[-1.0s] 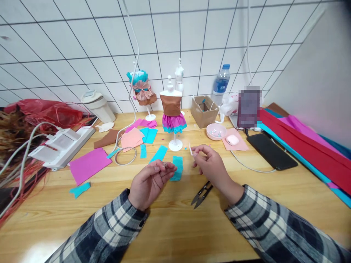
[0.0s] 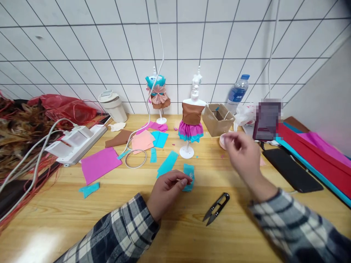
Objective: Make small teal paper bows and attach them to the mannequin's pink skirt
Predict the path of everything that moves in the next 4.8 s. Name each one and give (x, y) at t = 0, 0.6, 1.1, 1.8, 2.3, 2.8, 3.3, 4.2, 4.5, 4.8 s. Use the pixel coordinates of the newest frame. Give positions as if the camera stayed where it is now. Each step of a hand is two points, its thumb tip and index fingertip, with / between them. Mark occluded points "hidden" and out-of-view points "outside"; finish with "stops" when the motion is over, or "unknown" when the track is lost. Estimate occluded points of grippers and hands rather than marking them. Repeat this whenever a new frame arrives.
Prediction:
small teal paper piece: (189, 177) (189, 177) (189, 177) (189, 177) (189, 177) (197, 179) (190, 176) (194, 177) stops
left hand: (189, 179)/(192, 183) (195, 185)/(196, 190) (189, 182)/(185, 195) (211, 194)/(209, 188) (208, 189)/(204, 184) (182, 187)/(185, 185) (187, 189)/(187, 191) (186, 178)/(187, 175) (178, 174)/(179, 167) (186, 183)/(189, 173)
right hand: (226, 138)/(220, 136) (197, 183)/(194, 183) (213, 182)/(202, 181) (211, 170)/(207, 171) (215, 169)/(206, 168) (206, 177)/(204, 175) (194, 186)/(194, 189) stops

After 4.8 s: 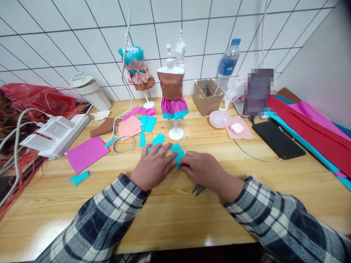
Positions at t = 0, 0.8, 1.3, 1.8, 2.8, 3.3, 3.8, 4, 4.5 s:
left hand: (174, 163)/(178, 154) (180, 168)/(181, 165) (181, 169)/(181, 169) (180, 166)/(180, 168) (180, 165)/(181, 167) (180, 166)/(180, 167) (179, 165)/(179, 168) (180, 165)/(180, 166) (180, 165)/(181, 165)

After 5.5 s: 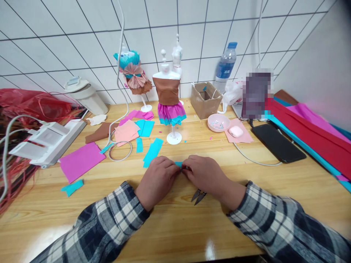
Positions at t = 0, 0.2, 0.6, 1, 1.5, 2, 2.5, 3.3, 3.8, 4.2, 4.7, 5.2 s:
small teal paper piece: (179, 164) (179, 165) (180, 169) (179, 167) (180, 168) (179, 170) (178, 172) (179, 170) (176, 165) (175, 158) (177, 160) (179, 162)
left hand: (179, 171)/(180, 172) (180, 171)/(181, 172) (179, 171)/(181, 171) (178, 171)/(180, 173) (179, 171)/(180, 173) (180, 171)/(180, 173) (178, 172)/(181, 170) (174, 171)/(176, 174) (174, 166)/(174, 169) (176, 162)/(174, 164) (176, 164)/(176, 165) (179, 167)/(178, 168)
right hand: (185, 169)/(186, 171) (185, 168)/(185, 170) (185, 168)/(185, 170) (185, 168)/(184, 171) (185, 169)/(184, 170) (185, 169)/(183, 170) (184, 170)/(184, 171) (192, 159)/(189, 156) (194, 155)/(193, 156) (186, 160)/(186, 162) (178, 167)/(178, 167) (178, 164)/(180, 166)

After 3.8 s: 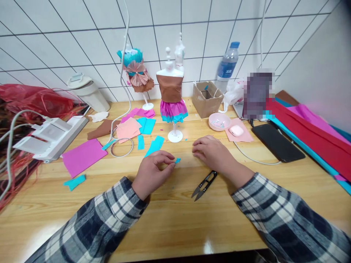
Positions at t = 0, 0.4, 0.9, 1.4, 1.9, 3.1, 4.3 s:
small teal paper piece: (177, 161) (176, 155) (177, 157) (180, 158) (181, 158) (185, 179) (180, 159)
left hand: (175, 163)/(175, 166) (176, 159)/(175, 161) (177, 161)/(176, 162) (180, 163)/(178, 165) (180, 164)/(181, 164) (176, 177)/(182, 179) (178, 163)/(177, 163)
right hand: (194, 153)/(194, 154) (187, 157)/(186, 159) (179, 163)/(179, 164) (179, 161)/(181, 163) (181, 159)/(181, 162) (186, 172)/(183, 174) (180, 163)/(180, 163)

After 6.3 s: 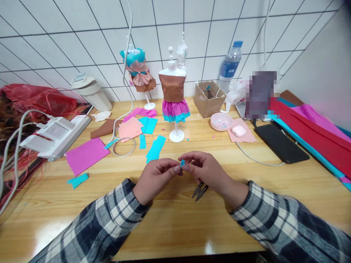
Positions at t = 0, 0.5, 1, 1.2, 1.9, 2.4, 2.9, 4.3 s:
small teal paper piece: (183, 164) (183, 167) (181, 168) (181, 168) (180, 163) (180, 160) (180, 165) (174, 159)
black thread snips: (201, 190) (201, 190) (201, 190) (201, 190) (201, 190) (201, 190) (201, 190) (195, 156)
left hand: (182, 168)/(182, 173) (183, 171)/(182, 174) (180, 169)/(177, 173) (180, 169)/(177, 173) (180, 165)/(179, 167) (179, 162)/(178, 162) (178, 166)/(179, 166) (174, 161)/(173, 162)
right hand: (182, 166)/(179, 161) (181, 173)/(184, 170) (186, 168)/(180, 163) (186, 167)/(185, 169) (183, 165)/(184, 166) (183, 163)/(182, 164) (182, 167)/(181, 165) (191, 158)/(193, 159)

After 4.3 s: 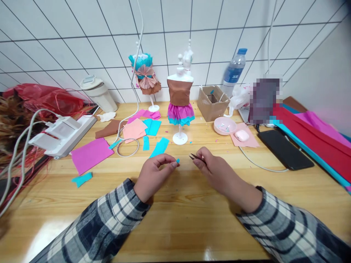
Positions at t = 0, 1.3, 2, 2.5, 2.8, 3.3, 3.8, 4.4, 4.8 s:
small teal paper piece: (178, 161) (184, 165) (184, 164) (185, 180) (187, 181) (184, 168) (184, 172) (181, 163) (183, 165)
black thread snips: (199, 159) (186, 167) (186, 166) (197, 172) (197, 168) (202, 162) (202, 163) (186, 167) (186, 168)
left hand: (179, 163)/(177, 164) (184, 167)/(182, 168) (184, 167)/(182, 167) (182, 178)/(186, 178) (184, 184)/(190, 183) (185, 173)/(184, 172) (186, 174)/(186, 176) (182, 166)/(181, 170) (183, 168)/(182, 173)
right hand: (195, 161)/(197, 162) (186, 169)/(186, 176) (186, 168)/(186, 175) (187, 161)/(184, 174) (186, 176)/(188, 176) (186, 168)/(186, 166) (184, 172)/(188, 169) (188, 169)/(187, 180) (185, 170)/(187, 180)

